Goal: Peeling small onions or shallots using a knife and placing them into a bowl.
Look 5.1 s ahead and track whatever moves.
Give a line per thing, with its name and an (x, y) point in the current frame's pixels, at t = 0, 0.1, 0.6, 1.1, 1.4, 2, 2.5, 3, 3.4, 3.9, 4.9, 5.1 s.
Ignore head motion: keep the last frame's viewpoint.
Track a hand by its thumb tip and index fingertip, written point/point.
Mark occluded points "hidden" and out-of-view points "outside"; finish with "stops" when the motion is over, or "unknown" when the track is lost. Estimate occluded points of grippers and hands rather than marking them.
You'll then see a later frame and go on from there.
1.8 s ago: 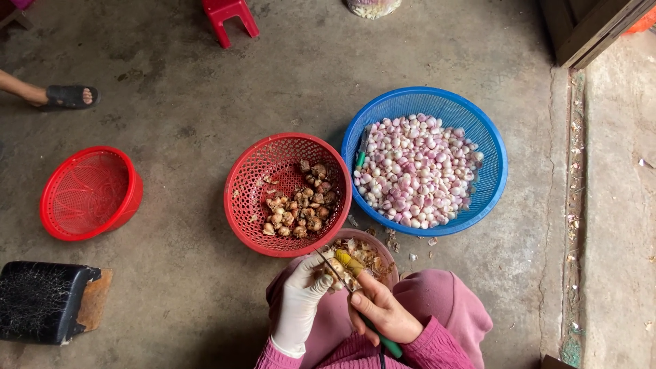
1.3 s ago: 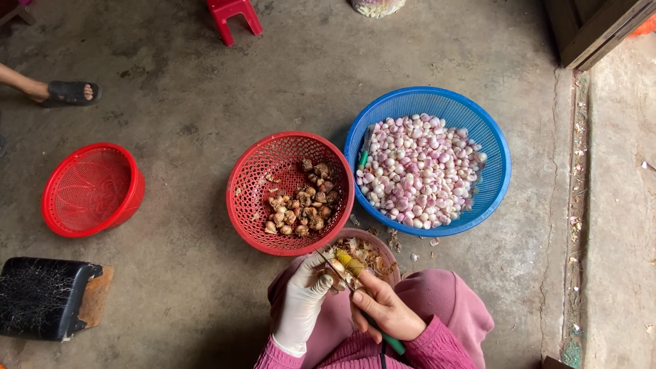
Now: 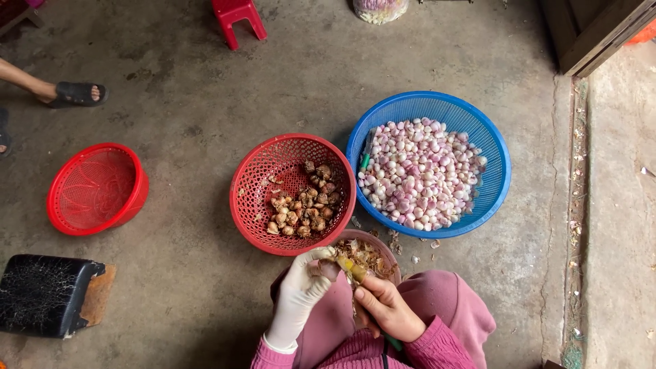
green-handled knife: (363, 302) (361, 298) (367, 293) (357, 289) (359, 289) (353, 298) (357, 291) (378, 281) (377, 282) (368, 293) (356, 303) (355, 303)
small shallot: (328, 268) (324, 271) (324, 270) (327, 270) (329, 271) (323, 276) (331, 273) (315, 276) (274, 277) (332, 271) (324, 279) (325, 281)
left hand: (328, 277)/(325, 254) (338, 285)/(327, 259) (332, 282)/(327, 260) (339, 280)/(331, 258) (340, 282)/(335, 265) (339, 283)/(327, 264) (340, 287)/(330, 266) (313, 278)/(319, 264) (280, 275)/(283, 268) (337, 281)/(337, 261) (326, 284)/(327, 268) (330, 288)/(330, 271)
right hand: (358, 292)/(343, 269) (356, 296)/(340, 276) (363, 285)/(349, 265) (353, 291)/(343, 282) (361, 282)/(353, 261) (349, 300)/(342, 267) (355, 290)/(355, 300) (375, 272)/(364, 254) (378, 276)/(361, 255) (369, 283)/(351, 273) (352, 307)/(340, 271) (350, 306)/(343, 271)

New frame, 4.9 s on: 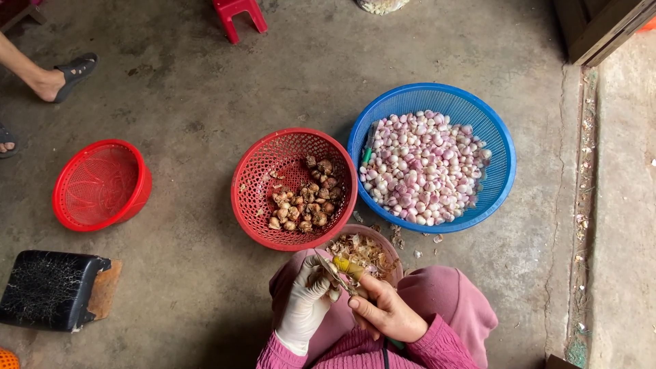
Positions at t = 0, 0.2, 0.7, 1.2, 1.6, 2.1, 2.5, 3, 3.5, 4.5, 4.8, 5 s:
green-handled knife: (357, 298) (355, 298) (358, 300) (365, 294) (362, 296) (365, 293) (375, 302) (398, 296) (368, 283) (358, 288) (357, 284) (358, 281)
small shallot: (325, 274) (326, 276) (329, 270) (331, 273) (330, 275) (332, 270) (334, 268) (366, 218) hidden hidden hidden hidden
left hand: (326, 279)/(328, 263) (331, 283)/(331, 266) (336, 282)/(330, 258) (329, 280)/(330, 261) (331, 280)/(329, 262) (331, 277)/(330, 259) (333, 271)/(334, 259) (369, 222)/(374, 203) (344, 261)/(346, 240) (340, 265)/(332, 245) (341, 266)/(333, 246) (343, 270)/(334, 249)
right hand: (352, 302)/(341, 267) (351, 301)/(344, 266) (352, 300)/(342, 261) (359, 291)/(344, 265) (356, 293)/(342, 273) (361, 285)/(349, 260) (370, 288)/(354, 258) (391, 281)/(377, 251) (362, 282)/(355, 250) (352, 288)/(352, 251) (352, 286)/(354, 248) (353, 284)/(357, 249)

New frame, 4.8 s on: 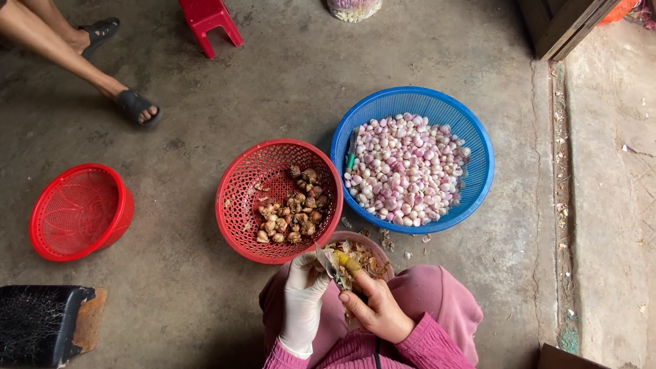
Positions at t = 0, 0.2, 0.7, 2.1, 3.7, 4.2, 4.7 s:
green-handled knife: (346, 293) (347, 291) (353, 279) (349, 295) hidden hidden (373, 245)
small shallot: (324, 260) (323, 264) (335, 273) (317, 278) hidden hidden hidden
left hand: (330, 276)/(320, 257) (332, 280)/(322, 260) (342, 287)/(330, 267) (324, 282)/(323, 274) (380, 264)/(387, 237) (371, 254)/(377, 232) (264, 197)/(271, 194)
right hand: (342, 296)/(341, 258) (342, 294)/(344, 258) (348, 283)/(347, 268) (343, 298)/(351, 307) unknown

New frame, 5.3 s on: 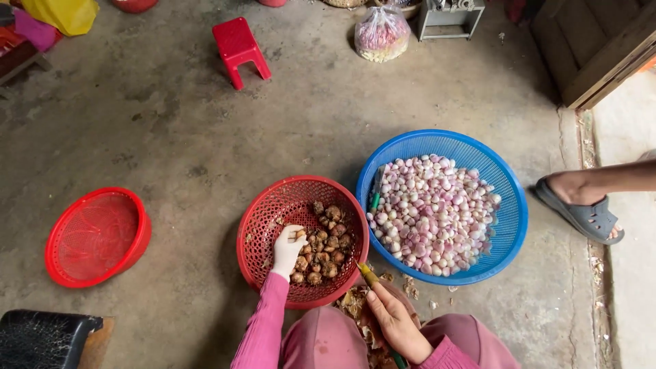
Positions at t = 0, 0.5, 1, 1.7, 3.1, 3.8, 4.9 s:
green-handled knife: (379, 313) (369, 335) (378, 355) (371, 344) (366, 348) (371, 355) (374, 355)
small brown shallot: (300, 235) (336, 304) (344, 323) (344, 324) (343, 330) (340, 321) (345, 328)
left hand: (305, 241)/(305, 231) (341, 315)/(336, 295) (348, 330)/(344, 313) (351, 331)/(347, 317) (346, 340)/(342, 326) (334, 325)/(336, 310) (340, 332)/(338, 318)
right hand: (369, 296)/(364, 271) (364, 332)/(349, 297) (376, 358)/(358, 321) (365, 348)/(354, 317) (363, 346)/(355, 307) (367, 345)/(350, 312) (370, 343)/(350, 320)

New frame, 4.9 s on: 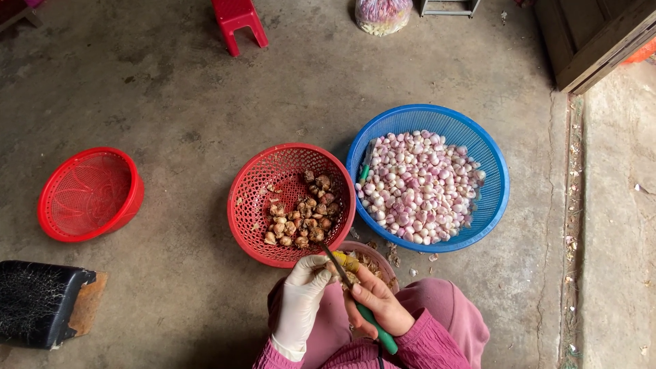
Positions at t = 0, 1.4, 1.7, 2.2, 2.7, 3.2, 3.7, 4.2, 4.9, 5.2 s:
small brown shallot: (333, 272) (327, 266) (329, 269) (329, 269) (321, 263) (331, 274) (332, 268) (324, 270) (319, 271) (316, 271)
left hand: (327, 275)/(327, 263) (324, 273)/(325, 259) (327, 276)/(323, 259) (322, 274)/(323, 260) (311, 264)/(311, 256) (320, 270)/(331, 255) (327, 276)/(325, 265) (318, 271)/(322, 264) (322, 278)/(320, 263) (326, 282)/(323, 266)
right hand: (355, 286)/(338, 266) (353, 283)/(340, 250) (352, 286)/(335, 264) (353, 286)/(335, 266) (351, 288)/(333, 273) (355, 286)/(338, 268) (361, 276)/(348, 251) (348, 294)/(333, 268) (347, 298)/(337, 267) (344, 302)/(337, 290)

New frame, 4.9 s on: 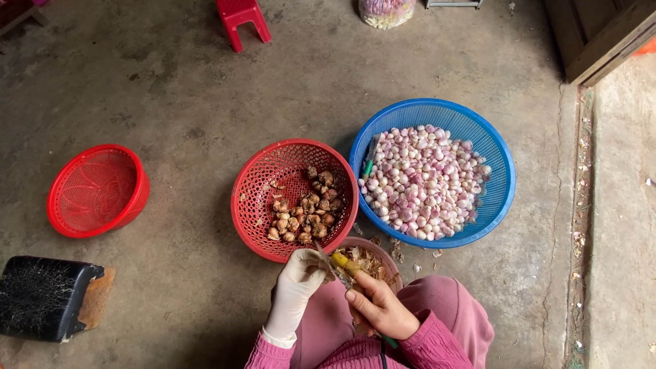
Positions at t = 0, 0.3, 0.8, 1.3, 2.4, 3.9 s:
green-handled knife: (354, 293) (352, 294) (379, 295) (360, 280) (314, 249) (322, 271)
small brown shallot: (321, 266) (319, 266) (349, 220) hidden hidden hidden
brown unpeeled shallot: hidden hidden hidden (283, 206) (279, 231) (292, 250)
left hand: (325, 273)/(322, 258) (328, 277)/(325, 262) (346, 227)/(349, 211) (280, 208)/(281, 200) (286, 239)/(280, 223) (302, 260)/(295, 245)
right hand: (349, 294)/(340, 262) (347, 298)/(340, 286) (370, 278)/(365, 248) (357, 282)/(347, 267) (310, 242)/(302, 240) (317, 275)/(311, 240)

